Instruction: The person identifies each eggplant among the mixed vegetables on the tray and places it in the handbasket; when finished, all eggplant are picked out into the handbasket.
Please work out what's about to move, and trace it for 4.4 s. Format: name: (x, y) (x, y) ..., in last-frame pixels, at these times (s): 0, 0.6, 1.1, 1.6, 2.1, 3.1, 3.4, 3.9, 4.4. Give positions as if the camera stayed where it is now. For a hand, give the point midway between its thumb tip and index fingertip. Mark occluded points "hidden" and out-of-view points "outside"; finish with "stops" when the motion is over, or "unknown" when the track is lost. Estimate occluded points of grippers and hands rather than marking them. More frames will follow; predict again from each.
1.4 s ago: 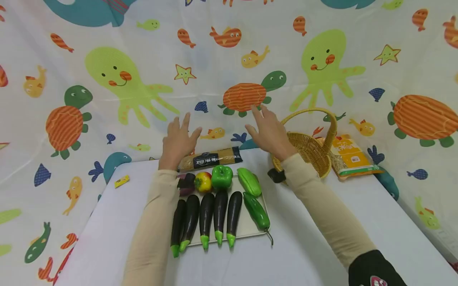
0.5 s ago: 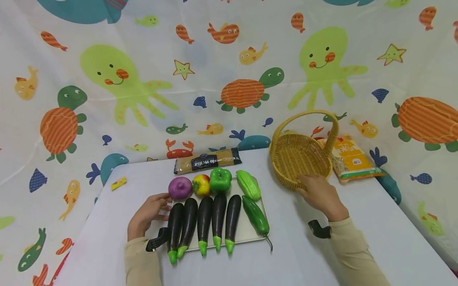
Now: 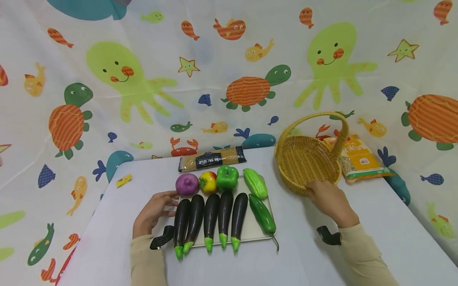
yellow wicker handbasket: (308, 163) (311, 181) (311, 188) stops
dark purple eggplant: (239, 218) (239, 218) (239, 218) (239, 218) (239, 215) (250, 201) (250, 200) (251, 203) (256, 207)
right hand: (303, 195) (307, 221) (292, 219) (227, 238) (230, 240) (256, 207) (257, 203) (259, 197) (263, 190)

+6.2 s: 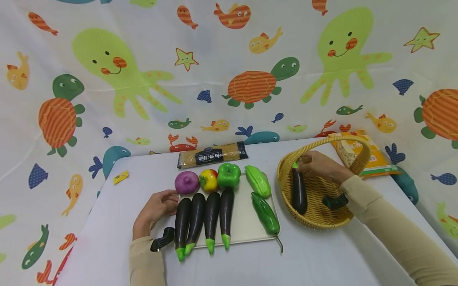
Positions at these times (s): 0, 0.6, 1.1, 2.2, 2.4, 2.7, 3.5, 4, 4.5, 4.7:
right hand: (292, 166) (289, 174) (287, 176) (288, 177) (287, 177) (287, 178) (292, 174) (302, 175) (262, 208) (237, 216)

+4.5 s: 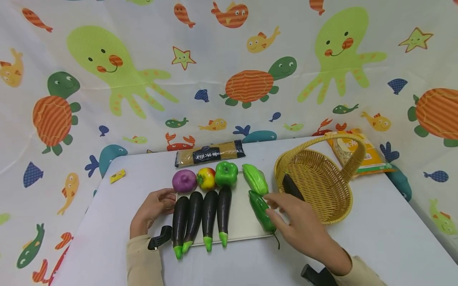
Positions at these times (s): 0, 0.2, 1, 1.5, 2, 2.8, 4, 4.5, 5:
dark purple eggplant: (223, 211) (223, 211) (225, 211) (231, 213) (235, 211) (235, 209) (239, 202) (241, 203) (242, 204)
right hand: (260, 206) (235, 215) (216, 236) (223, 234) (230, 231) (245, 218) (246, 200) (249, 194) (250, 191)

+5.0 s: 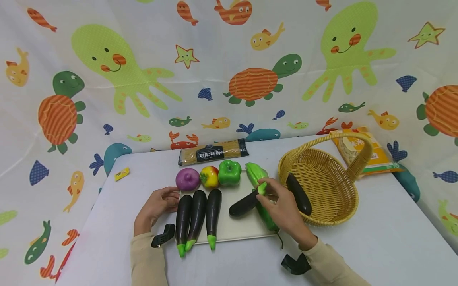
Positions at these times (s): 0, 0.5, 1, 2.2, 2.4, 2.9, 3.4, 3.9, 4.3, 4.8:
dark purple eggplant: (245, 203) (248, 214) (292, 222) (315, 191) (314, 193) (312, 192) stops
right hand: (253, 191) (258, 189) (294, 185) (300, 165) (297, 168) (297, 169) (294, 169) (294, 169) (294, 169) (299, 167)

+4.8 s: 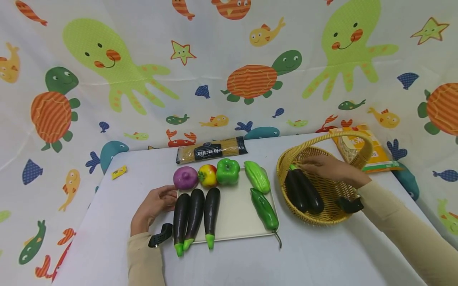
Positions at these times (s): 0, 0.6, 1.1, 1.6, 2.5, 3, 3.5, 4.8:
dark purple eggplant: (211, 214) (211, 214) (211, 214) (211, 213) (223, 210) (223, 210) (225, 207) (230, 214)
right hand: (298, 166) (279, 206) (209, 237) (203, 243) (230, 228) (233, 214) (230, 207) (236, 193)

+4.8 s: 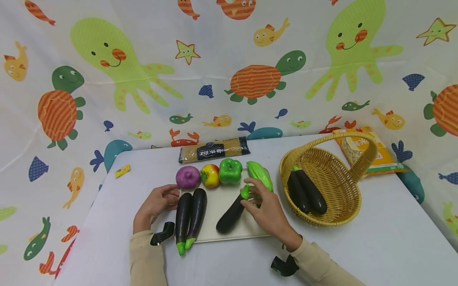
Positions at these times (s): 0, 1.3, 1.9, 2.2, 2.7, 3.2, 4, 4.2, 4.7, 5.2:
dark purple eggplant: (232, 214) (302, 227) (323, 191) (328, 187) (329, 189) (332, 189) (327, 192) stops
right hand: (238, 193) (297, 188) (315, 159) (317, 156) (312, 161) (314, 161) (307, 168) (306, 168) stops

